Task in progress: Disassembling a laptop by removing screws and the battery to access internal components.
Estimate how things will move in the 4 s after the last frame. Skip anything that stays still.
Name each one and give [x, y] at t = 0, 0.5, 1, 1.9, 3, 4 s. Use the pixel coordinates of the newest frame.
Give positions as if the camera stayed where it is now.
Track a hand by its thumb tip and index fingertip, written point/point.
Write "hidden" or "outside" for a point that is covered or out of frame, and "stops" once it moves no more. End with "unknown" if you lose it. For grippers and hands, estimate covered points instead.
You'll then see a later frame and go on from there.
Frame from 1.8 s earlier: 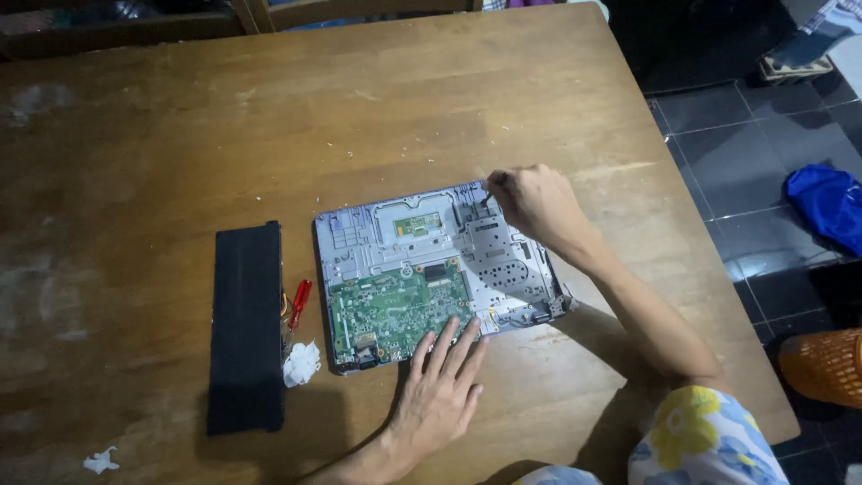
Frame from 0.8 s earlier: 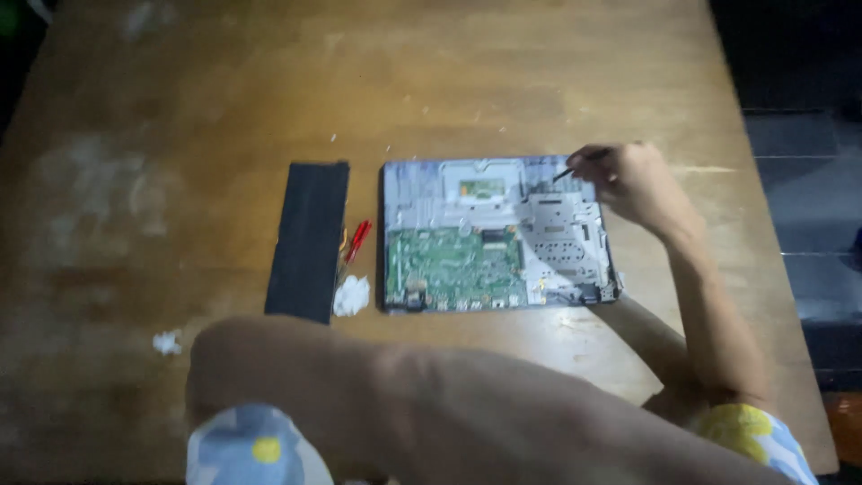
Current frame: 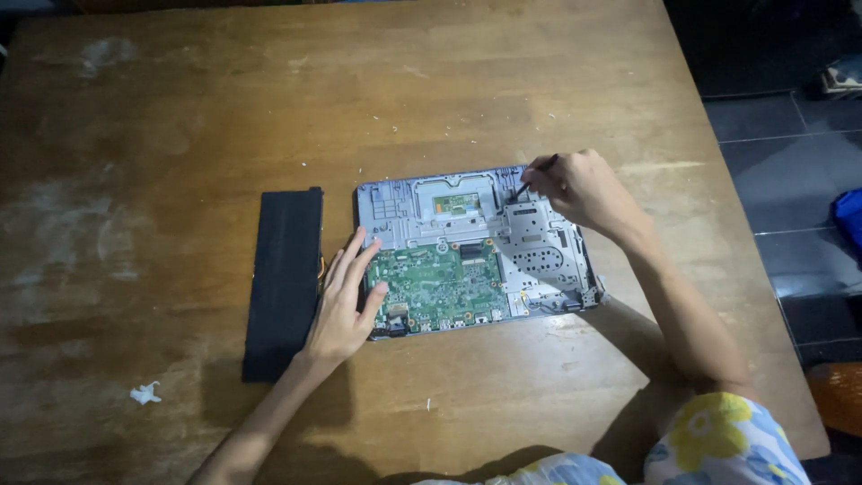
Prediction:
thin black cleaning brush: [532, 179] [545, 176] [515, 191] [455, 174] [443, 176] [406, 209]
left hand: [383, 282]/[381, 241] [379, 280]/[382, 245] [378, 280]/[383, 247] [374, 278]/[381, 248] [372, 280]/[379, 247] [374, 279]/[355, 228]
right hand: [525, 176]/[525, 188] [534, 175]/[549, 194] [509, 192]/[509, 201] [440, 181]/[443, 192] [440, 178]/[436, 182] [402, 210]/[403, 214]

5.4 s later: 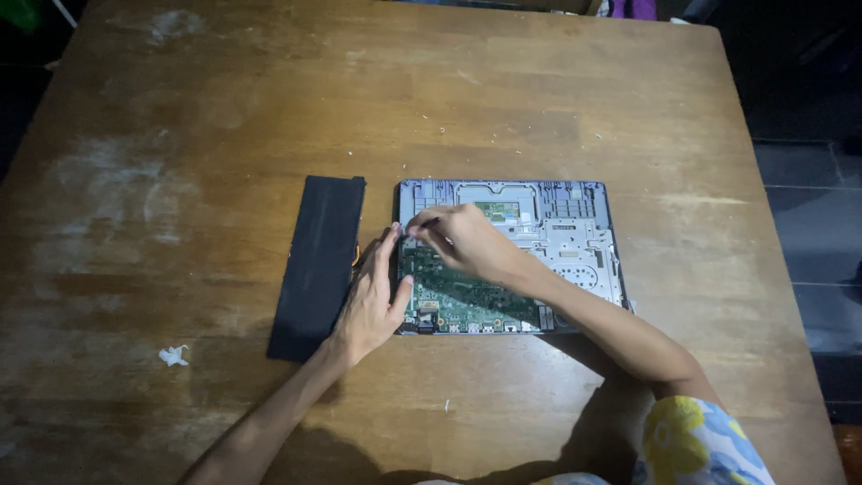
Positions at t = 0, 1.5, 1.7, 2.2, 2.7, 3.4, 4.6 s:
thin black cleaning brush: [423, 226] [434, 225] [437, 220] [448, 212] [452, 210] [453, 207] [464, 207]
right hand: [416, 233]/[418, 242] [425, 237]/[427, 246] [429, 227]/[429, 233] [443, 211]/[444, 220] [444, 213]/[450, 228] [450, 208]/[449, 213] [455, 213]/[470, 228]

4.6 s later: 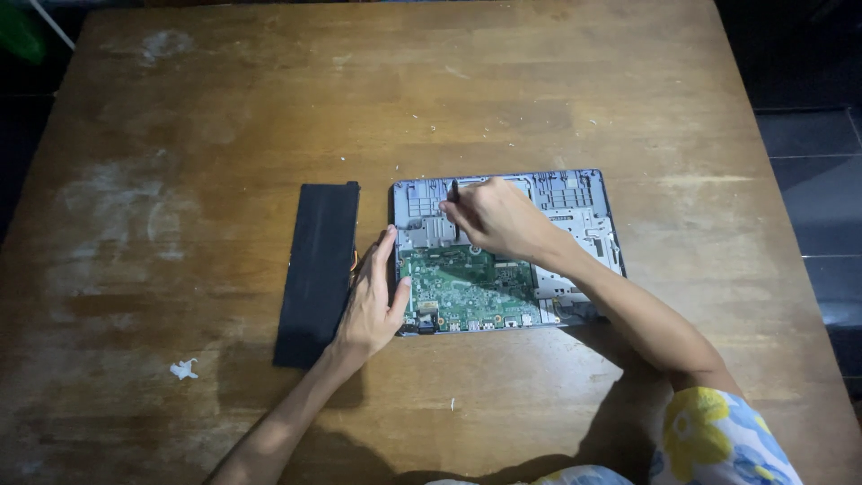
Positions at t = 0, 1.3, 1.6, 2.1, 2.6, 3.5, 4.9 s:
thin black cleaning brush: [455, 205] [470, 200] [479, 198] [512, 209] [548, 213] [529, 220] [578, 186]
right hand: [446, 212]/[462, 225] [467, 207]/[487, 220] [474, 203]/[498, 214] [509, 213]/[524, 232] [541, 212]/[552, 232] [515, 222]/[522, 237] [575, 191]/[588, 209]

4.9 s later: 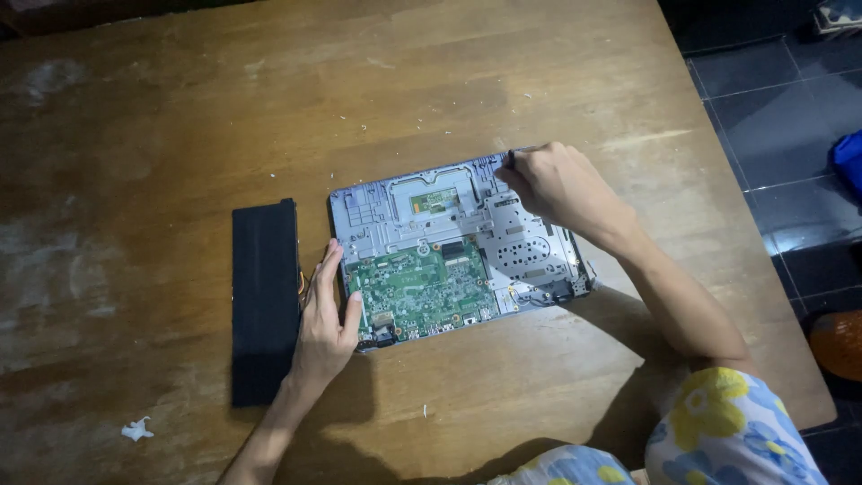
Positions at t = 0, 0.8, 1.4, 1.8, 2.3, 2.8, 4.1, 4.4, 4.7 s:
thin black cleaning brush: [512, 168] [538, 165] [543, 163] [545, 171] [546, 170] [545, 206] [537, 255] [527, 262] [512, 212]
left hand: [356, 291]/[342, 248] [355, 292]/[344, 249] [355, 292]/[342, 250] [355, 293]/[356, 259] [355, 292]/[357, 258] [354, 292]/[357, 260] [327, 286]/[308, 244] [304, 296]/[292, 258] [314, 320]/[315, 287]
right hand: [510, 174]/[526, 192] [530, 171]/[551, 192] [536, 179]/[559, 198] [538, 184]/[561, 202] [540, 188]/[561, 202] [540, 214]/[565, 224] [527, 265]/[527, 274] [533, 256]/[535, 265] [527, 236]/[541, 255]

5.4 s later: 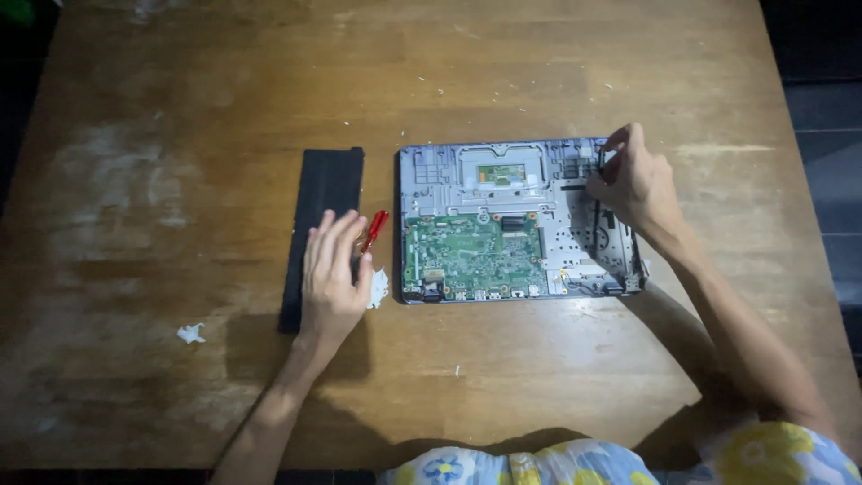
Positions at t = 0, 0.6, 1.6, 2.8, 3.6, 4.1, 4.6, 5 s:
thin black cleaning brush: [598, 197] [570, 197] [546, 227] hidden hidden hidden hidden hidden
flat black laptop battery: [321, 236] [321, 236] [321, 236] [311, 252] [308, 255] [424, 248] [443, 252] [459, 254]
crumpled white tissue wad: [377, 288] [377, 288] [377, 288] [377, 288] [400, 271] [418, 257] [435, 293] [451, 219]
left hand: [367, 254]/[364, 221] [353, 258]/[325, 220] [351, 260]/[326, 217] [342, 274]/[281, 210] [275, 246]/[274, 230] [387, 241]/[385, 220] [400, 240]/[398, 218] [419, 240]/[422, 221]
right hand: [596, 182]/[610, 149] [575, 194]/[567, 193] [541, 233]/[533, 231] [399, 255]/[390, 260] [374, 327]/[378, 321] [431, 280]/[421, 280] [450, 318]/[438, 312] [457, 252]/[443, 244]

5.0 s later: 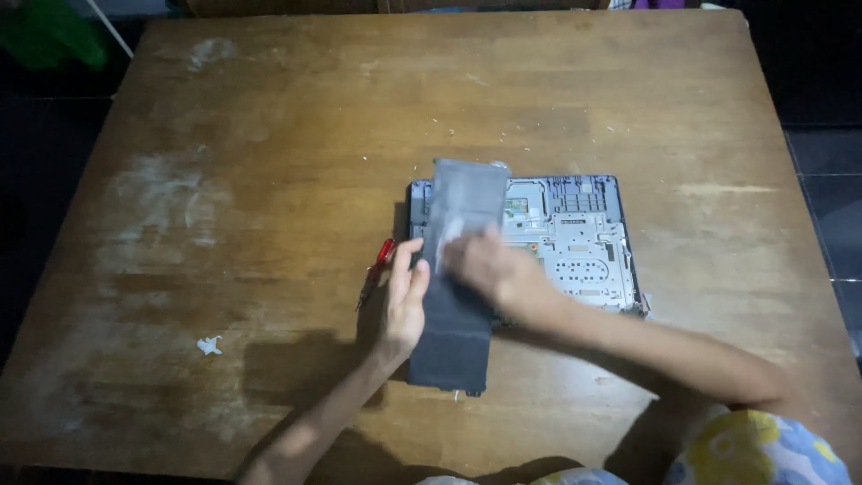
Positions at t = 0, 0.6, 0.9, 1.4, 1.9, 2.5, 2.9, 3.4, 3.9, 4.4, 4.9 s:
flat black laptop battery: [458, 276] [455, 261] [472, 267] [473, 263] [470, 258] [475, 260] [474, 261] [469, 255] [477, 265] [482, 274] [487, 250]
crumpled white tissue wad: [450, 242] [455, 304] [487, 171] [473, 184] [485, 206] [516, 168] [488, 240] [450, 286] [468, 288] [520, 169] [471, 258]
left hand: [420, 261]/[424, 244] [418, 245]/[419, 226] [433, 250]/[438, 227] [433, 245]/[439, 219] [432, 242]/[440, 226] [437, 248]/[443, 230] [435, 245]/[440, 226] [429, 241]/[433, 221] [441, 244]/[445, 223] [448, 260]/[453, 240] [451, 224]/[453, 206]
right hand: [453, 273]/[441, 265] [464, 327]/[458, 329] [493, 189]/[479, 178] [486, 202]/[476, 203] [494, 223]/[487, 224] [528, 187]/[509, 178] [505, 272]/[489, 266] [469, 306]/[455, 309] [477, 307]/[476, 315] [528, 171]/[523, 172] [477, 285]/[470, 284]

